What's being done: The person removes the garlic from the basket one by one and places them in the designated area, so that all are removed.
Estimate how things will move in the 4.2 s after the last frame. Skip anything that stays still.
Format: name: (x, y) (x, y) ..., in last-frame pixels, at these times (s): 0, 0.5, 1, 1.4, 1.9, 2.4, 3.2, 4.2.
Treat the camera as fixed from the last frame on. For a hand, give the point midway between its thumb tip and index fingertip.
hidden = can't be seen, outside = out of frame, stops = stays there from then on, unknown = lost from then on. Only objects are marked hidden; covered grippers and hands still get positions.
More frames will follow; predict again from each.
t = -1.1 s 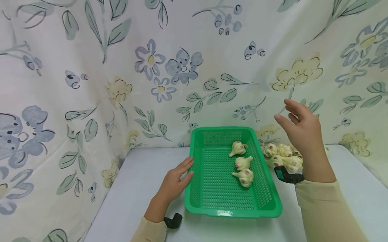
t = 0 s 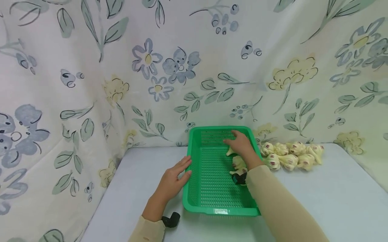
garlic bulb: (231, 151) (226, 151) (218, 160) (214, 162) (215, 164) (215, 167) (214, 170) (209, 161)
right hand: (228, 135) (223, 146) (219, 155) (215, 162) (213, 164) (211, 164) (211, 172) (206, 164)

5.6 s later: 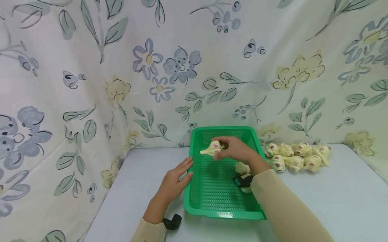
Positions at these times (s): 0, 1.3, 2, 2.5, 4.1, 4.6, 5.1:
garlic bulb: (214, 149) (281, 140) (349, 153) (341, 166) hidden (332, 168) (332, 168)
right hand: (212, 149) (280, 139) (343, 150) (340, 165) unknown

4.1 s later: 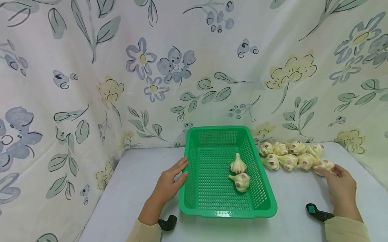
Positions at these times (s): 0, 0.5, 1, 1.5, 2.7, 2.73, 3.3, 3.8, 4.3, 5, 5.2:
garlic bulb: (238, 165) (238, 165) (238, 165) (238, 165) (238, 165) (238, 165) (238, 165) (238, 165) (232, 169) (224, 171) (223, 170)

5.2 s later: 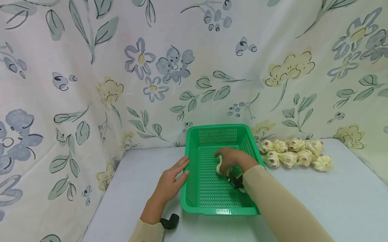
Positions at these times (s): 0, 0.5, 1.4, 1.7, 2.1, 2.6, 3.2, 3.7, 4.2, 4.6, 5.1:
garlic bulb: (223, 169) (222, 166) (220, 167) (218, 166) (216, 165) (214, 165) (213, 163) (212, 162) (212, 161) (211, 159) (210, 156)
right hand: (216, 166) (213, 158) (212, 160) (214, 165) (211, 166) (210, 168) (212, 165) (210, 164) (208, 163) (207, 161) (207, 157)

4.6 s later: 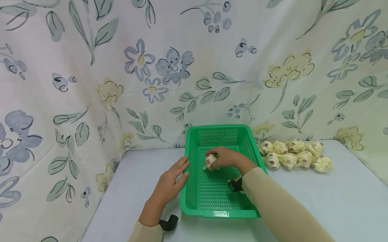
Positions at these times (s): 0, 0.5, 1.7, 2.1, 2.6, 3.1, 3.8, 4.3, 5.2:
garlic bulb: (211, 161) (210, 157) (236, 138) (276, 138) (286, 162) (285, 171) stops
right hand: (207, 162) (207, 158) (234, 134) (278, 136) (289, 159) (286, 167) (282, 170) (284, 169) (285, 168)

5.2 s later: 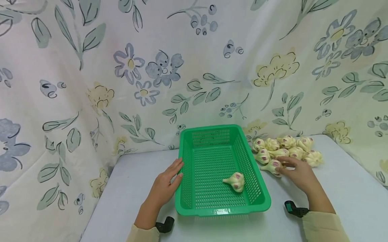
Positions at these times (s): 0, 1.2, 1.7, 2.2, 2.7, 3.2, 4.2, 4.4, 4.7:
garlic bulb: (236, 182) (236, 182) (236, 182) (236, 182) (236, 182) (236, 182) (231, 185) (230, 187) (229, 187)
right hand: (277, 164) (275, 166) (275, 166) (277, 163) (269, 154) (230, 176) (226, 189) stops

